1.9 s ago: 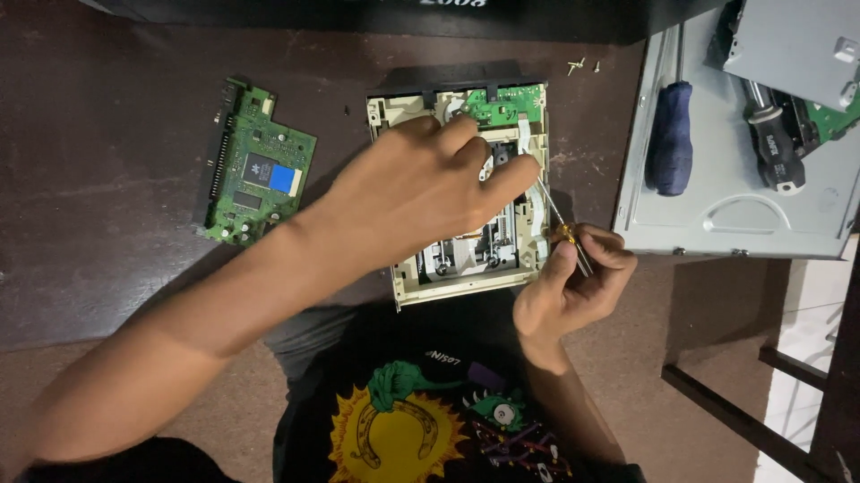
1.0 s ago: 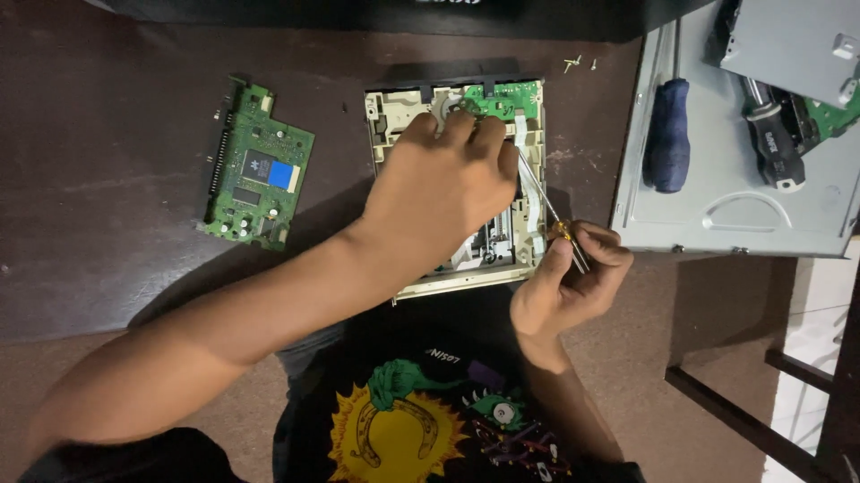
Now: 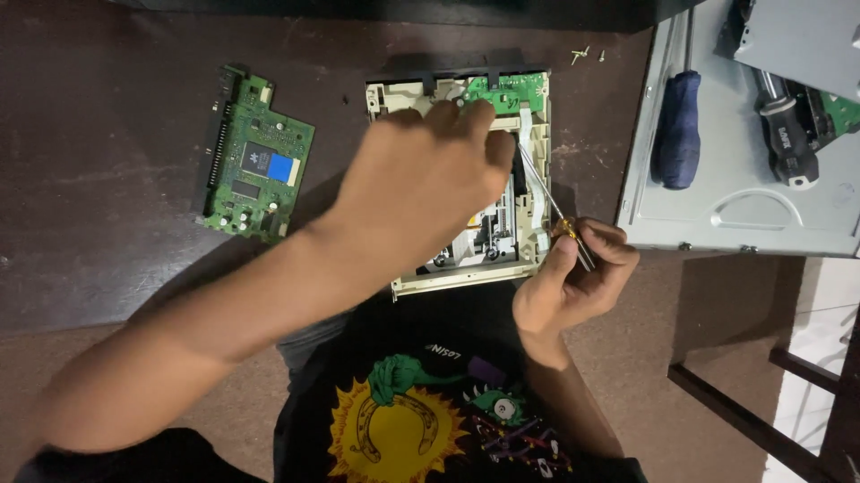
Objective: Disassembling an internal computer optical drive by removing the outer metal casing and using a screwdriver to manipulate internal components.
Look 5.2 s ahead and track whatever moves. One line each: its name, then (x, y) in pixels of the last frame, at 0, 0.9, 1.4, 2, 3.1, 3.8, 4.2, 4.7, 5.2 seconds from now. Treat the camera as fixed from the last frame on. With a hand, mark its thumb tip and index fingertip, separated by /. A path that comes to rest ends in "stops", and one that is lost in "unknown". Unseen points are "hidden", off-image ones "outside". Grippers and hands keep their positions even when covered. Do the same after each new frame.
small yellow-handled screwdriver: (568, 228) (568, 228) (565, 226) (587, 223) (435, 244) (438, 247) stops
left hand: (441, 156)/(464, 154) (456, 162)/(458, 179) (429, 166)/(428, 191) (433, 167)/(448, 170) (434, 229)/(433, 191) (401, 208)/(429, 202) (421, 215)/(429, 205) (378, 221)/(445, 224) (359, 209)/(448, 224)
right hand: (572, 240)/(582, 241) (570, 241)/(581, 240) (571, 238)/(581, 238) (593, 231)/(598, 230) (498, 151)/(501, 151) (498, 153)/(497, 150) (505, 148)/(501, 153) (495, 145)/(502, 159) (511, 153)/(508, 148)

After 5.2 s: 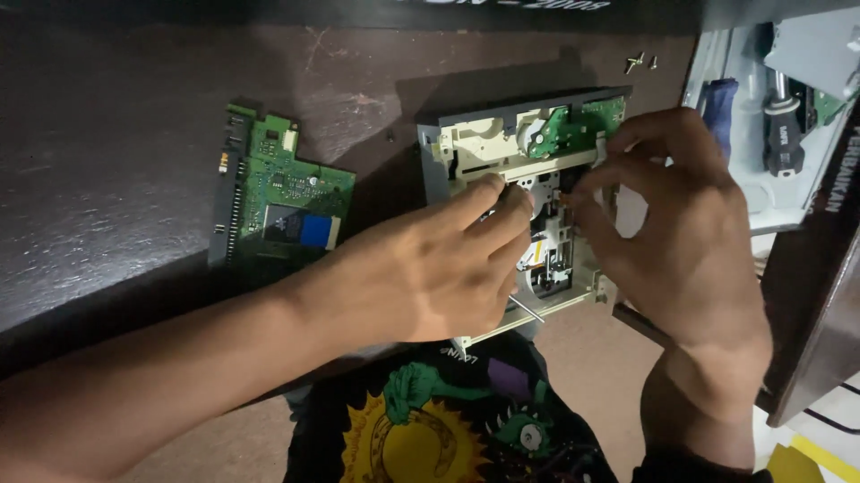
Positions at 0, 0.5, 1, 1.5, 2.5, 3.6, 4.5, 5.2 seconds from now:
small yellow-handled screwdriver: (516, 301) (518, 300) (536, 305) (632, 279) (747, 275) (684, 277) (654, 291) (675, 265)
left hand: (400, 256)/(524, 277) (426, 259)/(524, 269) (438, 273)/(522, 260) (699, 276)/(791, 210) (457, 159)/(464, 171) (496, 216)/(498, 231) (479, 220)/(496, 223) (512, 225)/(544, 202)
right hand: (586, 193)/(584, 188) (568, 190)/(572, 189) (570, 190)/(571, 192) (589, 300)/(636, 219) (807, 275)/(828, 275) (760, 306)/(739, 278) (729, 330)/(722, 298) (718, 307)/(683, 266)

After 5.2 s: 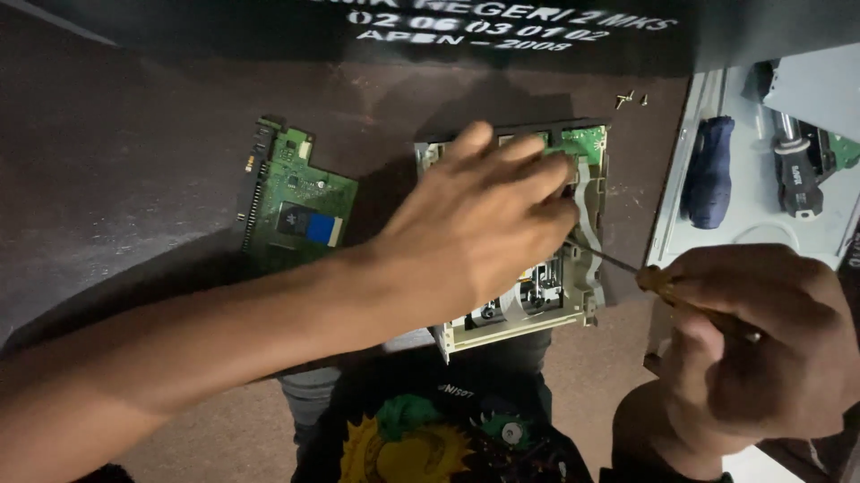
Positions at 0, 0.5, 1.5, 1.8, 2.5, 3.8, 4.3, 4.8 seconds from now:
small yellow-handled screwdriver: (653, 279) (606, 261) (619, 238) (611, 238) (609, 240) (628, 235) (635, 226) (631, 228)
left hand: (512, 240)/(542, 220) (497, 259)/(520, 246) (490, 246)/(539, 232) (495, 260)/(522, 240) (502, 262)/(518, 246) (510, 240)/(535, 230) (563, 232)/(566, 215) (578, 232)/(548, 237)
right hand: (684, 315)/(667, 284) (612, 284)/(616, 268) (624, 260)/(638, 242) (610, 267)/(625, 243) (602, 268)/(628, 240) (620, 264)/(647, 235) (620, 238)/(650, 214) (620, 239)/(657, 217)

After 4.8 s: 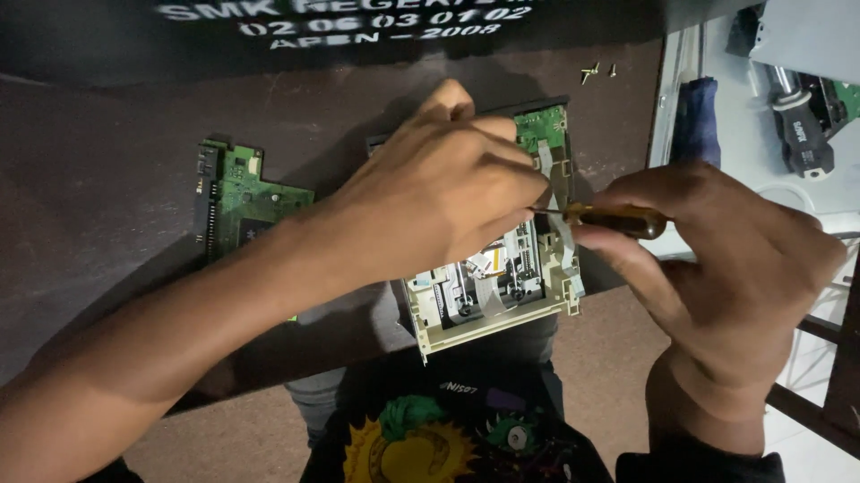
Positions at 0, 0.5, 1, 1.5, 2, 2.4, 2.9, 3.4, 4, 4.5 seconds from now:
small yellow-handled screwdriver: (576, 215) (620, 220) (603, 245) (607, 266) (637, 299) (597, 337) (576, 328) (617, 355) (548, 349) (518, 349)
open beige optical drive chassis: (482, 225) (482, 225) (482, 225) (492, 235) (481, 234) (491, 234) (493, 233) (484, 234) (489, 240) (501, 259)
left hand: (535, 222)/(502, 230) (479, 215)/(491, 215) (448, 314)/(448, 238) (460, 321)/(457, 267) (483, 282)/(482, 253) (498, 252)/(499, 233) (493, 269)/(496, 255) (494, 277)/(501, 264) (473, 256)/(477, 248) (482, 285)/(490, 275)
right hand: (565, 228)/(604, 200) (629, 238)/(649, 208) (631, 283)/(621, 252) (642, 293)/(630, 259) (702, 289)/(660, 286) (610, 354)/(610, 353) (570, 367)/(576, 344) (641, 360)/(645, 371) (538, 392)/(548, 366) (505, 368)/(513, 371)

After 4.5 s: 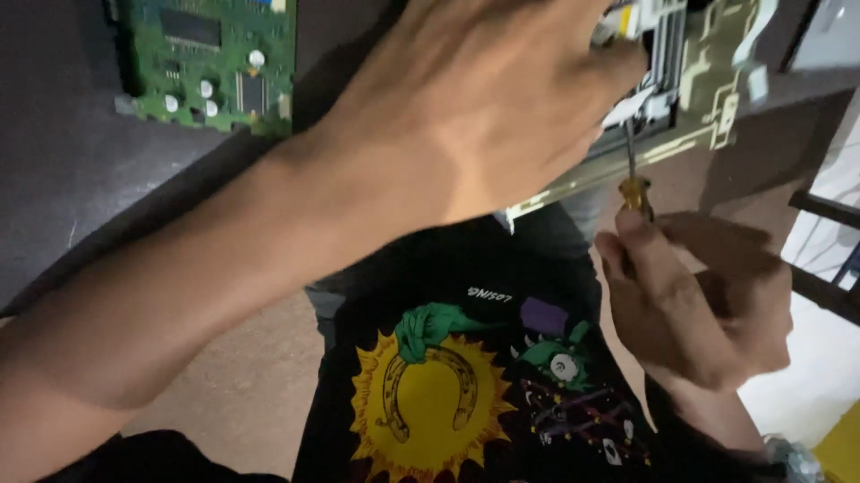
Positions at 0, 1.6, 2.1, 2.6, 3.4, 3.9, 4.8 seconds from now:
small yellow-handled screwdriver: (634, 192) hidden hidden outside (827, 97) outside outside
open beige optical drive chassis: (605, 60) outside outside outside (585, 16) outside outside
left hand: (587, 90)/(590, 83) (582, 129)/(615, 95) (594, 126)/(612, 105) (628, 187)/(653, 115) (676, 219)/(649, 28) (747, 165)/(741, 3) (816, 114)/outside

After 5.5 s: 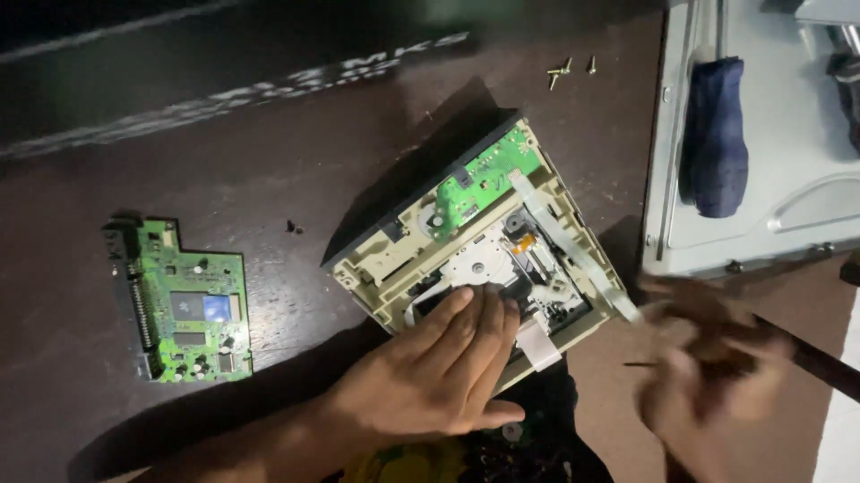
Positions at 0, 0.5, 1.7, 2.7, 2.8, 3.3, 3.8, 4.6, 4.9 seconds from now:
small yellow-handled screwdriver: (701, 365) (636, 344) (596, 328) (729, 356) (736, 361) (733, 378) (680, 427) (656, 415) (640, 393)
open beige optical drive chassis: (486, 263) (490, 263) (488, 262) (488, 268) (488, 268) (488, 268) (493, 296) (482, 300) (482, 290)
left hand: (538, 430)/(512, 309) (535, 407)/(498, 317) (540, 406)/(493, 308) (493, 307)/(488, 307) (519, 310)/(520, 287) (472, 322)/(472, 330) (512, 318)/(483, 353) (497, 314)/(476, 336) (495, 304)/(463, 310)
right hand: (686, 344)/(736, 326) (638, 347)/(637, 329) (621, 356)/(641, 333) (782, 348)/(736, 349) (783, 342)/(735, 359) (791, 382)/(786, 380) (731, 403)/(771, 445) (675, 364)/(755, 442) (663, 358)/(714, 422)

